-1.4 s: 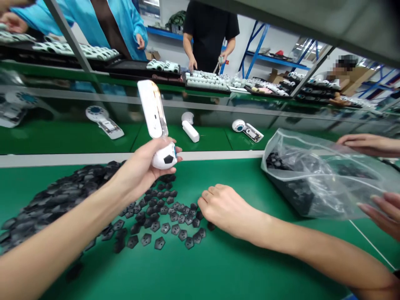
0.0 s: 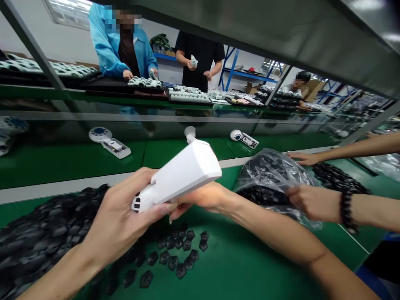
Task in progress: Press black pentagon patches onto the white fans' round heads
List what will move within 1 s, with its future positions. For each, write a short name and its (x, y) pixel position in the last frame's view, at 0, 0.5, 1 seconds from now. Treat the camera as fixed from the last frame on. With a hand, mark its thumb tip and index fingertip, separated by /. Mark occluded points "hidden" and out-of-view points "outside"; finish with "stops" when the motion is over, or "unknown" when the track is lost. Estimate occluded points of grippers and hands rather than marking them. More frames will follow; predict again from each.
white handheld fan: (177, 177) (161, 160) (136, 129)
left hand: (173, 198)/(168, 190) (173, 174)/(165, 178) (147, 129)/(143, 137)
right hand: (154, 215)/(155, 199) (154, 195)/(171, 186) (234, 211)/(243, 209)

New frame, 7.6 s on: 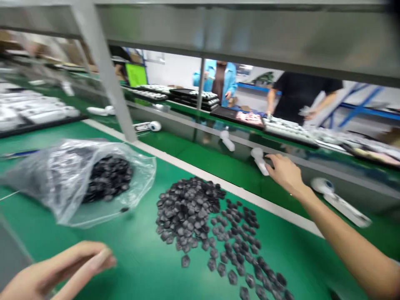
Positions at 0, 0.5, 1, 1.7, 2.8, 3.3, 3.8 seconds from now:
handful of black pentagon patches: (111, 177) (108, 181) (135, 192) (160, 196) (149, 199) (168, 196) (165, 197)
right hand: (260, 163)/(258, 157) (108, 172)/(91, 173) (121, 177)/(118, 182) (157, 190)/(149, 189) (130, 190)/(131, 188) (162, 185)/(157, 187) (158, 172)/(152, 163)

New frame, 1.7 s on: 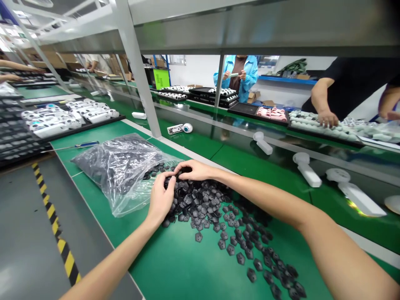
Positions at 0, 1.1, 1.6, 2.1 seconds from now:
handful of black pentagon patches: (182, 183) (173, 185) (188, 184) (186, 185)
left hand: (174, 176)/(175, 174) (166, 173)/(164, 172) (182, 171)/(185, 172) (130, 202)/(124, 186)
right hand: (180, 178)/(173, 176) (159, 175)/(159, 175) (184, 173)/(180, 175) (181, 162)/(176, 155)

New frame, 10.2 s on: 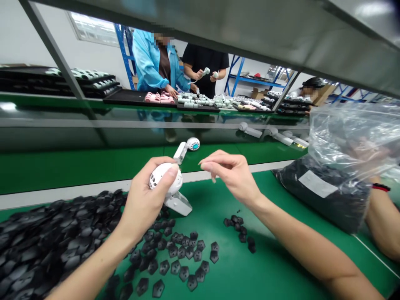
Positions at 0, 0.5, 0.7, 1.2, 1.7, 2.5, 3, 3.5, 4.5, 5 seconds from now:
white handheld fan: (169, 187) (177, 186) (176, 188) (176, 193) (173, 187) (173, 184) (167, 183) (153, 196) (158, 209) (161, 217)
black pentagon patch: (201, 165) (187, 184) (186, 188) (188, 199) (181, 191) (172, 190) (165, 190) hidden hidden hidden
black pentagon patch: hidden hidden hidden hidden hidden hidden (197, 168) (189, 182) (185, 203) (183, 215)
left hand: (179, 165)/(175, 168) (188, 171)/(180, 170) (201, 189)/(181, 172) (200, 190)/(189, 179) (197, 184)/(184, 173) (193, 171)/(182, 171) (159, 160)/(171, 170) (168, 198)/(171, 178) unknown
right hand: (199, 166)/(201, 168) (182, 185)/(190, 185) (183, 187)/(187, 189) (186, 225)/(168, 171) (212, 197)/(208, 183) (238, 219)/(235, 224) (188, 169)/(197, 170) (184, 192)/(190, 185) (178, 247)/(186, 209) (169, 245)/(185, 205)

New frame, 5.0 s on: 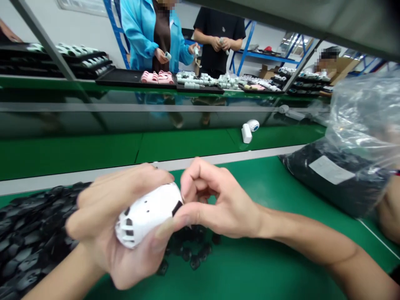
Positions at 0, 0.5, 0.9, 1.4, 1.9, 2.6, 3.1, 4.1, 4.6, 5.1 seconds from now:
white handheld fan: (150, 212) (175, 171) (171, 171) (170, 173) (165, 171) (163, 176) (156, 159) (168, 137) (179, 139) hidden
black pentagon patch: (177, 208) (185, 175) (181, 175) (181, 179) (171, 168) hidden hidden hidden hidden hidden
black pentagon patch: hidden hidden (240, 208) (229, 206) (194, 173) (194, 161) hidden hidden hidden hidden
left hand: (172, 218)/(172, 201) (189, 154)/(181, 158) (185, 154)/(181, 162) (183, 155)/(175, 169) (171, 146)/(166, 171) (174, 154)/(169, 168) (151, 153)/(162, 152) (188, 171)/(182, 161) (189, 173)/(188, 168) unknown
right hand: (156, 250)/(182, 195) (242, 203)/(240, 201) (235, 205)/(240, 202) (239, 210)/(236, 216) (196, 175)/(189, 173) (196, 165)/(191, 164) (199, 177)/(195, 179) (178, 178)/(194, 177) (176, 203)/(167, 146) (222, 187)/(220, 184)

